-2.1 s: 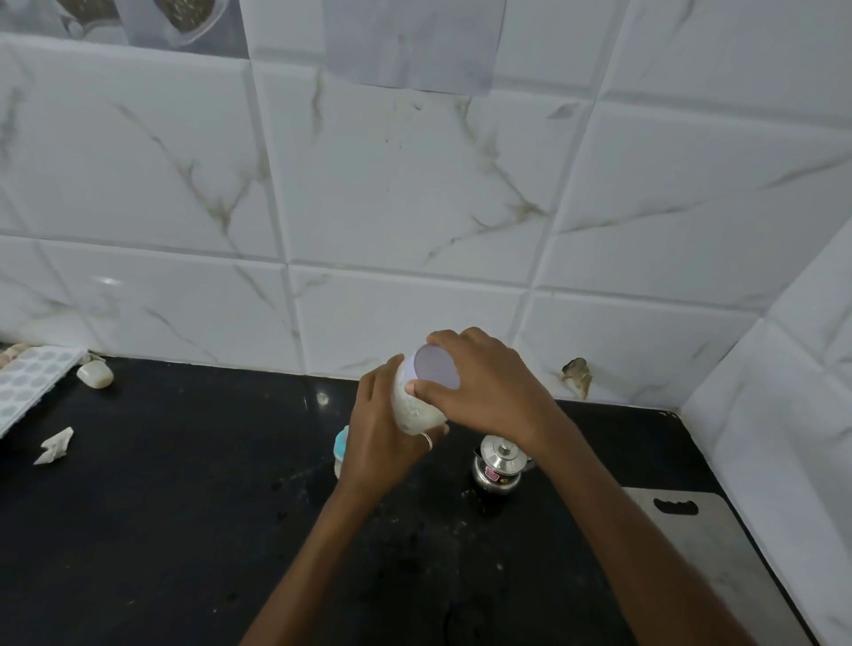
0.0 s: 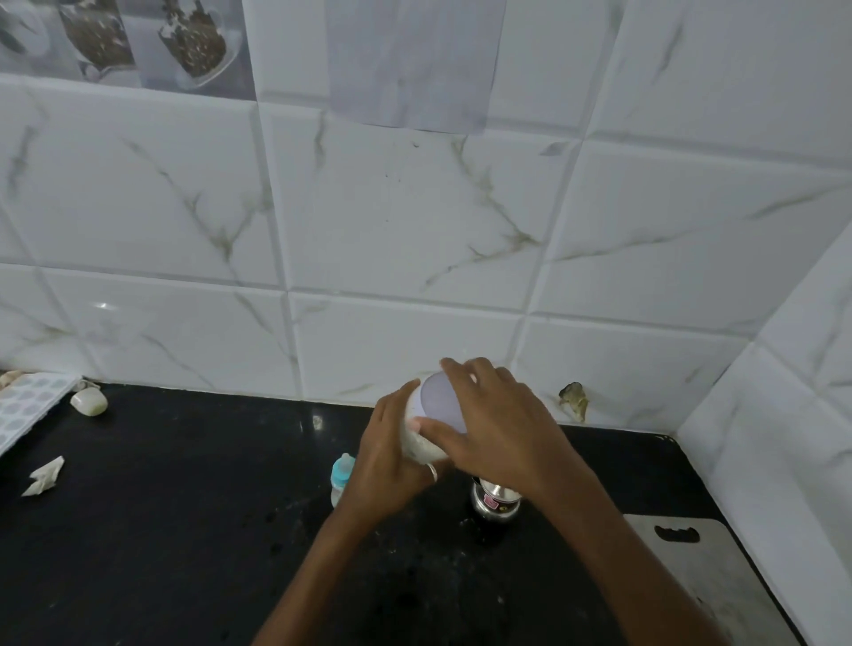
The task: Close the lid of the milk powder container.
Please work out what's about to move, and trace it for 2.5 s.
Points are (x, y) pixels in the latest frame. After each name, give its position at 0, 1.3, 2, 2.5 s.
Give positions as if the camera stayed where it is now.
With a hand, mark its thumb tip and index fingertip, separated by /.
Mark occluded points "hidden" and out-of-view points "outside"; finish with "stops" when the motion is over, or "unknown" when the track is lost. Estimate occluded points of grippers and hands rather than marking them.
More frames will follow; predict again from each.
clear milk powder jar: (425, 434) (432, 404) (428, 479) (428, 503)
round lavender lid: (446, 401) (433, 368) (430, 453) (429, 479)
left hand: (444, 461)/(426, 382) (442, 439)/(408, 368) (428, 504)/(415, 444) (431, 526)/(416, 472)
right hand: (415, 419)/(439, 354) (416, 407)/(467, 339) (416, 494)/(440, 442) (417, 517)/(439, 468)

